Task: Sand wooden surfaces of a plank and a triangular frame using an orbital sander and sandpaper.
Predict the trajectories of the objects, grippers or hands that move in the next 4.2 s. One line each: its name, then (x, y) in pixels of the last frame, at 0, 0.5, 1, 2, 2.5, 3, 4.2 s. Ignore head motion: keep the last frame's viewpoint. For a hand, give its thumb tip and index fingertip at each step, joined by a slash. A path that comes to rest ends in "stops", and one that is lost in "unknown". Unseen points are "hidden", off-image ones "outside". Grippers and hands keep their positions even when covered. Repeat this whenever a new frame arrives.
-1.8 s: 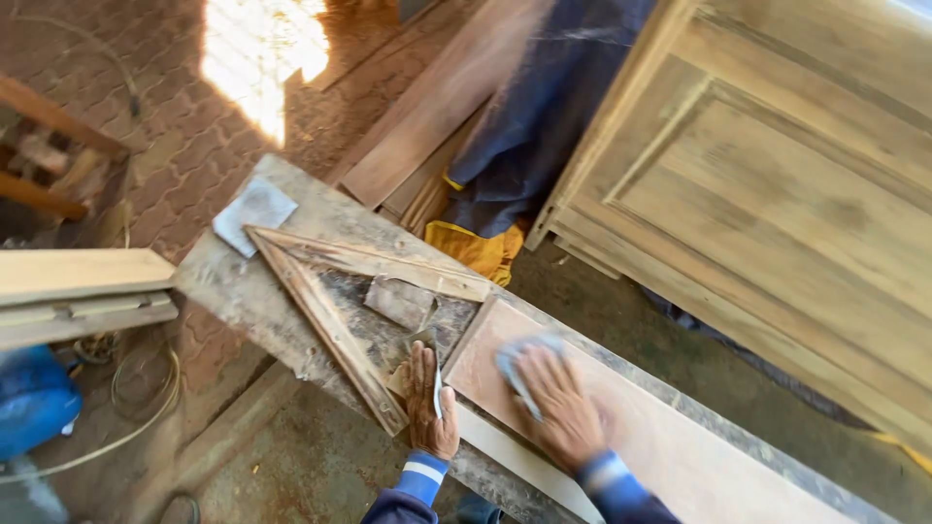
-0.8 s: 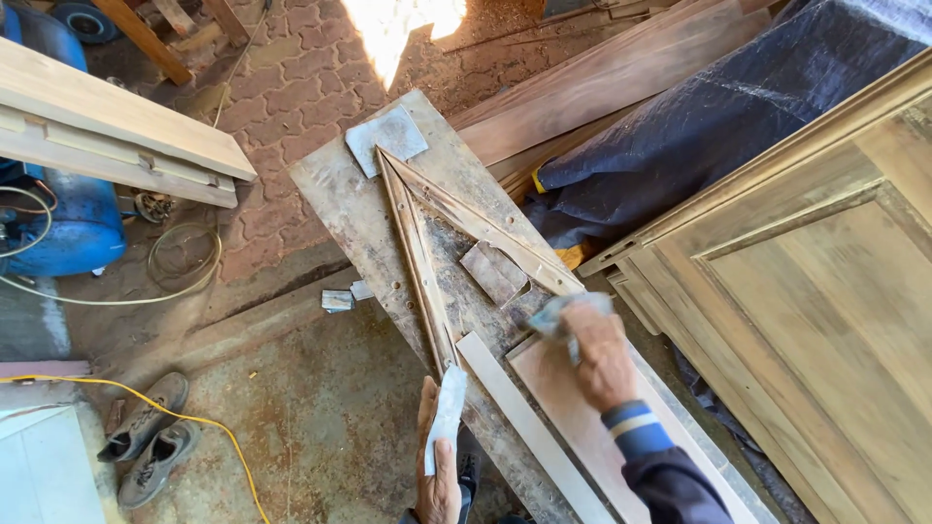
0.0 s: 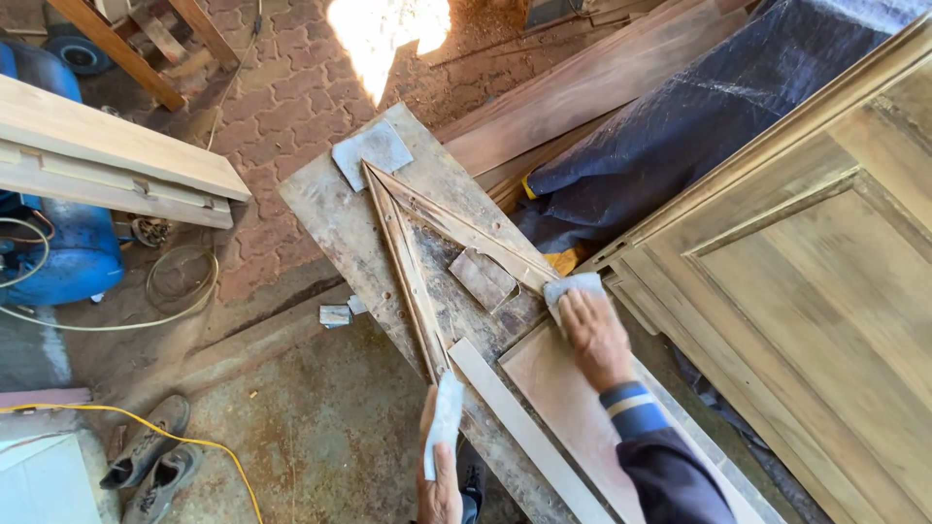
grey-blue folded sandpaper: (574, 298) (525, 328) (711, 293) (598, 453) (546, 382) hidden (634, 488)
pale blue-white sandpaper sheet: (443, 422) (443, 414) (439, 403) (459, 381) (480, 384) (443, 378) (568, 343)
left hand: (435, 434)/(425, 395) (435, 432)/(433, 404) (436, 423)/(434, 391) (453, 404)/(457, 378) (473, 403)/(476, 376) (439, 397)/(441, 376) (601, 395)/(602, 350)
right hand: (585, 320)/(570, 293) (537, 358)/(523, 343) (683, 337)/(687, 297) (575, 506)/(567, 457) (544, 438)/(532, 394) unknown

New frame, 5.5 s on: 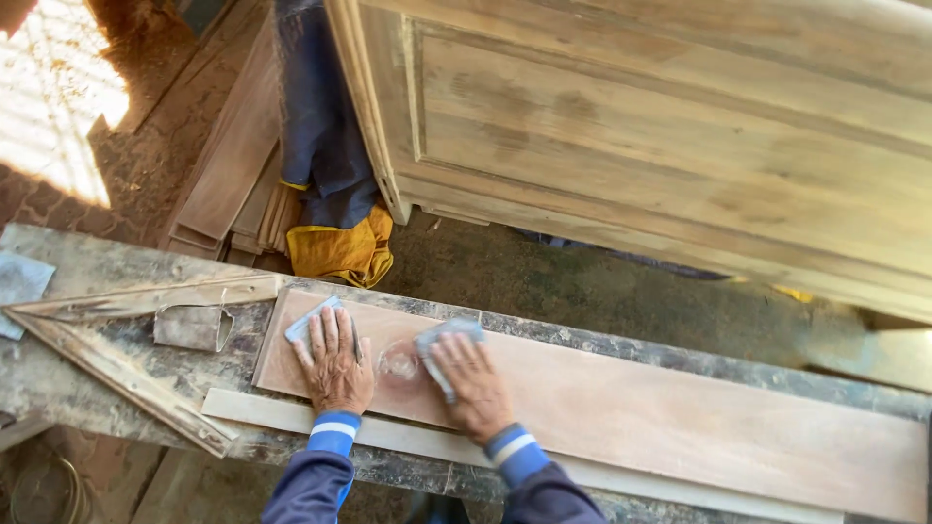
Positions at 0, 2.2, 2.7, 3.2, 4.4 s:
grey-blue folded sandpaper: (447, 348) hidden hidden (695, 424) (416, 397)
pale blue-white sandpaper sheet: (317, 323) (695, 420) (527, 332) (330, 350) (253, 405)
left hand: (367, 339)/(339, 307) (697, 466)/(709, 421) (558, 383)/(554, 345) (393, 351)/(364, 326) (250, 423)/(266, 401)

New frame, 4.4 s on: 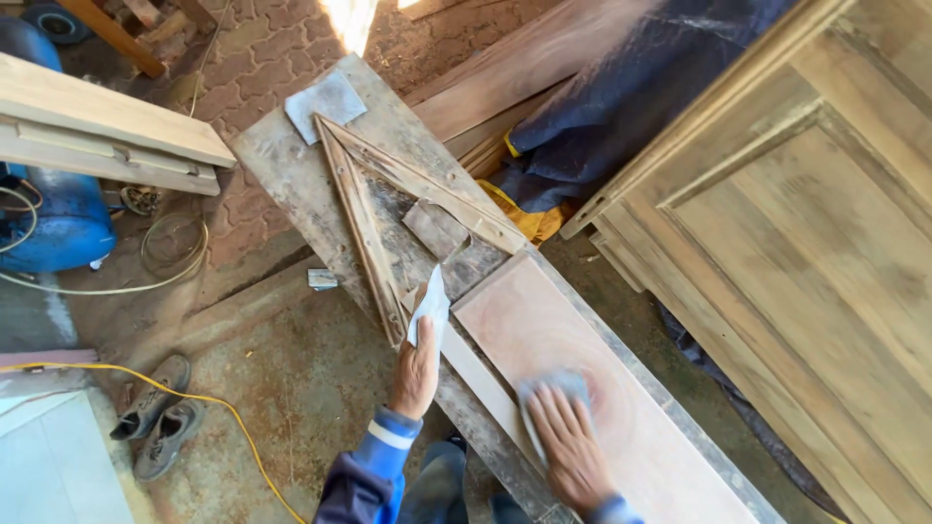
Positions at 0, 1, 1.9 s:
grey-blue folded sandpaper: (552, 400) (524, 267) (690, 447)
pale blue-white sandpaper sheet: (430, 309) (378, 298) (477, 279)
left hand: (428, 324)/(433, 311) (373, 311)/(370, 274) (509, 325)/(505, 281)
right hand: (549, 436)/(532, 391) (495, 307)/(491, 276) (621, 442)/(641, 413)

